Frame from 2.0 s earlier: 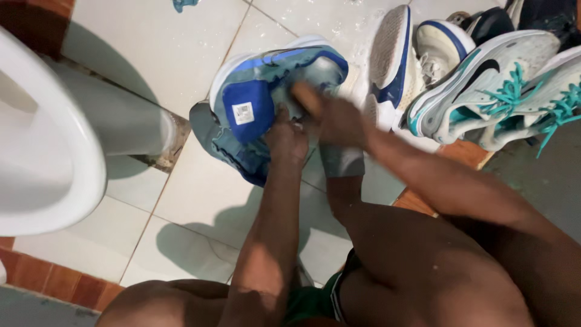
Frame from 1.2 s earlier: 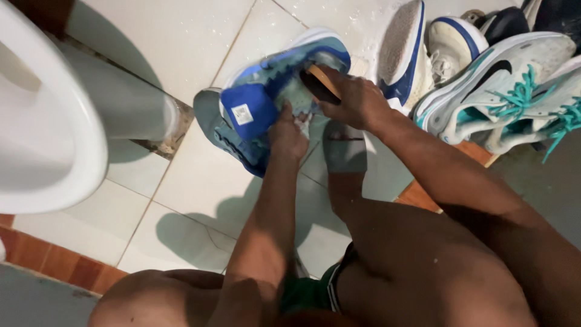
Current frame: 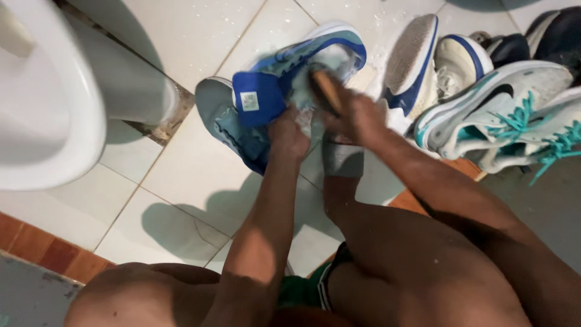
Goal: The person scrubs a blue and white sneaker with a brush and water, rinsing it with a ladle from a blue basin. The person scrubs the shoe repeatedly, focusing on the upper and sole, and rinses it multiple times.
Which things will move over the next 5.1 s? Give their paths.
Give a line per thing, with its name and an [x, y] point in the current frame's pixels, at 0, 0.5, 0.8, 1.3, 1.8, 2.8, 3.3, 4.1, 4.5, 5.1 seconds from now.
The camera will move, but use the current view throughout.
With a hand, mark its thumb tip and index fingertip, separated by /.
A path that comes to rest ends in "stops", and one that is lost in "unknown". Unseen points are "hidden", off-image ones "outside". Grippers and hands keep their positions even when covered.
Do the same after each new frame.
blue and white sneaker: [300, 71] [299, 68] [299, 71] [273, 44] [256, 42] [256, 49] [282, 40] [325, 44] stops
orange scrub brush: [325, 89] [331, 92] [334, 92] [344, 77] [311, 83] [318, 89] [304, 80] [311, 105] [313, 93] [317, 97]
left hand: [293, 104]/[292, 97] [291, 98]/[293, 96] [308, 91]/[310, 91] [290, 84]/[289, 87] [285, 81]/[275, 67] [283, 102]/[259, 94] [282, 85]/[257, 75] [276, 88]/[269, 84] [281, 77]/[270, 81] [279, 76]/[273, 72]
right hand: [323, 119]/[334, 77] [332, 122]/[338, 90] [329, 113]/[331, 71] [342, 99]/[339, 58] [315, 103]/[310, 67] [323, 108]/[322, 72] [311, 104]/[314, 81] [307, 99]/[302, 89] [320, 116]/[313, 85] [316, 78]/[308, 93]

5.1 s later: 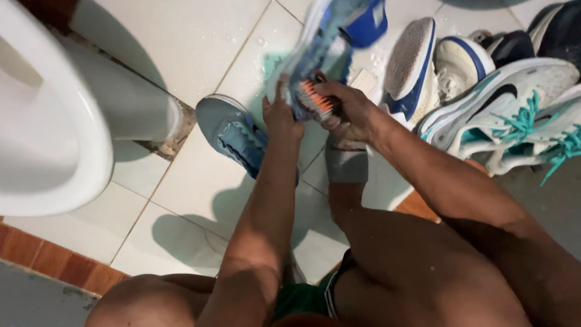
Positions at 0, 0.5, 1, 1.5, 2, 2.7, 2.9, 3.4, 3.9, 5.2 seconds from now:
blue and white sneaker: [325, 45] [327, 46] [329, 48] [326, 40] [341, 43] [330, 48] [341, 51] [329, 40] [327, 45] [312, 50]
orange scrub brush: [320, 102] [316, 101] [327, 100] [326, 90] [328, 94] [321, 105] [332, 103] [321, 96] [313, 109] [313, 107]
left hand: [281, 82]/[275, 78] [307, 102]/[302, 79] [291, 111]/[286, 93] [299, 118]/[295, 94] [289, 85]/[279, 89] [282, 81]/[280, 84] [292, 80]/[290, 80] [280, 80]/[272, 82] [278, 79]/[275, 78] [260, 84]/[277, 85]
right hand: [318, 84]/[311, 98] [313, 102]/[312, 98] [331, 124]/[320, 100] [315, 75]/[313, 87] [325, 104]/[337, 96] [315, 96]/[306, 87] [320, 100]/[322, 101] [311, 81]/[303, 83] [304, 98]/[299, 103] [313, 126]/[309, 83]

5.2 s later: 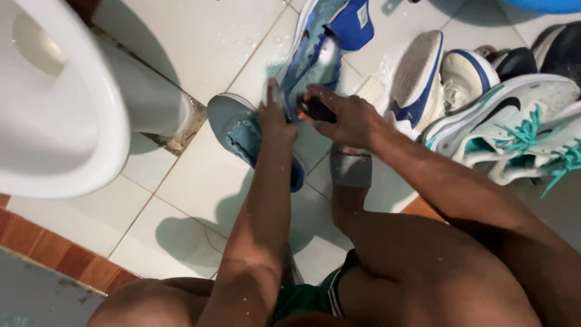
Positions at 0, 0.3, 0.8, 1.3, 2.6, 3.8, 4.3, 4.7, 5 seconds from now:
blue and white sneaker: [318, 53] [314, 49] [311, 44] [313, 49] [323, 46] [327, 49] [327, 45] [334, 51] [330, 53]
orange scrub brush: [317, 108] [321, 112] [302, 108] [338, 74] [342, 69] [344, 66] [332, 80] [333, 86] [349, 65]
left hand: [265, 84]/[281, 87] [266, 82]/[285, 80] [265, 80]/[288, 80] [267, 79]/[263, 77] [280, 77]/[273, 81] [285, 81]/[275, 84] [284, 77]/[267, 94] [283, 77]/[270, 98] [283, 81]/[272, 99]
right hand: [316, 127]/[314, 85] [324, 132]/[314, 90] [307, 130]/[292, 86] [337, 99]/[333, 50] [337, 94]/[345, 62] [337, 94]/[350, 53] [323, 100]/[335, 68] [322, 105]/[337, 80] [343, 89]/[355, 58]

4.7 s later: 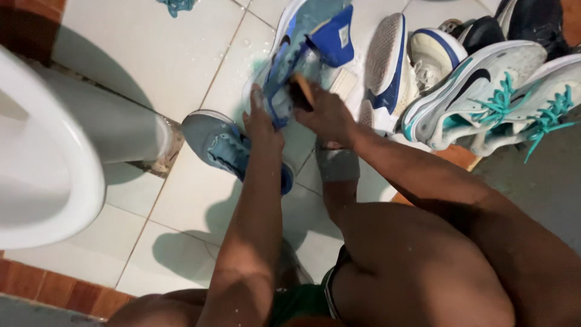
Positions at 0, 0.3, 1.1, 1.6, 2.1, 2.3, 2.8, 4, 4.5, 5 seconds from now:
blue and white sneaker: [300, 56] [297, 59] [302, 61] [305, 65] [306, 66] [305, 65] [308, 68] stops
orange scrub brush: [302, 92] [314, 69] [306, 91] [325, 73] [322, 79] [297, 115] [299, 114] [327, 82] [312, 103] [315, 94]
left hand: [253, 90]/[246, 110] [254, 93]/[249, 111] [261, 99]/[254, 112] [266, 97]/[258, 104] [265, 98]/[254, 110] [265, 98]/[253, 111] [267, 99]/[260, 107] [270, 94]/[258, 107] [266, 92]/[260, 99] [263, 94]/[256, 115]
right hand: [294, 111]/[306, 85] [312, 93]/[319, 61] [298, 107]/[301, 81] [313, 102]/[323, 81] [319, 103]/[326, 71] [293, 132]/[287, 117] [297, 126]/[295, 105] [319, 117]/[325, 87] [304, 122]/[310, 103] [308, 117]/[312, 91]

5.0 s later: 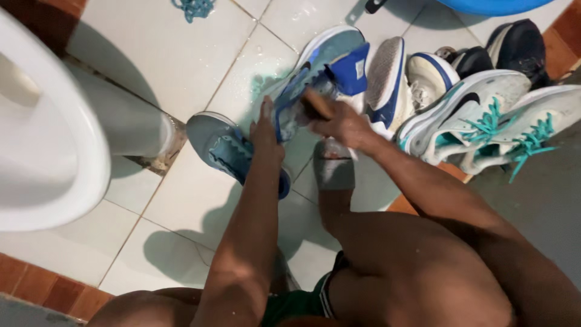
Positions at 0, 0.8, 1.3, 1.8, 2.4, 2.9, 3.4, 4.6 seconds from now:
blue and white sneaker: [313, 77] [285, 71] [290, 75] [287, 80] [286, 83] [290, 79] [291, 79] [291, 90]
orange scrub brush: [317, 104] [348, 77] [316, 80] [319, 85] [317, 80] [314, 101] [319, 94] [287, 82]
left hand: [266, 101]/[256, 121] [303, 117]/[283, 85] [297, 102]/[292, 97] [290, 110]/[292, 100] [295, 112]/[298, 99] [286, 114]/[291, 104] [281, 113]/[274, 94] [261, 104]/[265, 92]
right hand: [310, 126]/[314, 101] [354, 86]/[354, 57] [311, 111]/[317, 68] [324, 105]/[323, 67] [316, 104]/[321, 71] [315, 118]/[311, 91] [318, 103]/[315, 83] [283, 109]/[272, 73]

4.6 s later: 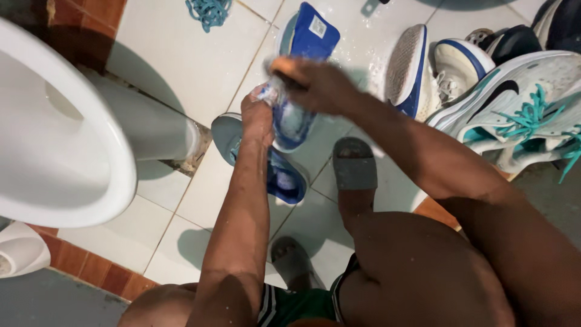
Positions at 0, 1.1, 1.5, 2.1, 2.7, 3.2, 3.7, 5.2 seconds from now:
blue and white sneaker: [300, 80] [297, 80] [300, 69] [292, 78] [284, 74] [283, 77] [271, 84] [269, 81]
orange scrub brush: [289, 74] [299, 68] [275, 93] [298, 75] [297, 81] [307, 80] [323, 96] [282, 92]
left hand: [270, 97]/[273, 84] [272, 113]/[276, 101] [279, 113]/[284, 106] [267, 101]/[274, 90] [279, 109]/[282, 102] [283, 115]/[285, 110] [276, 112]/[279, 102] [266, 110]/[267, 95]
right hand: [287, 102]/[273, 66] [302, 97]/[292, 55] [277, 112]/[275, 82] [294, 76]/[294, 63] [296, 91]/[301, 63] [305, 89]/[310, 68] [326, 106]/[332, 83] [293, 113]/[278, 87]

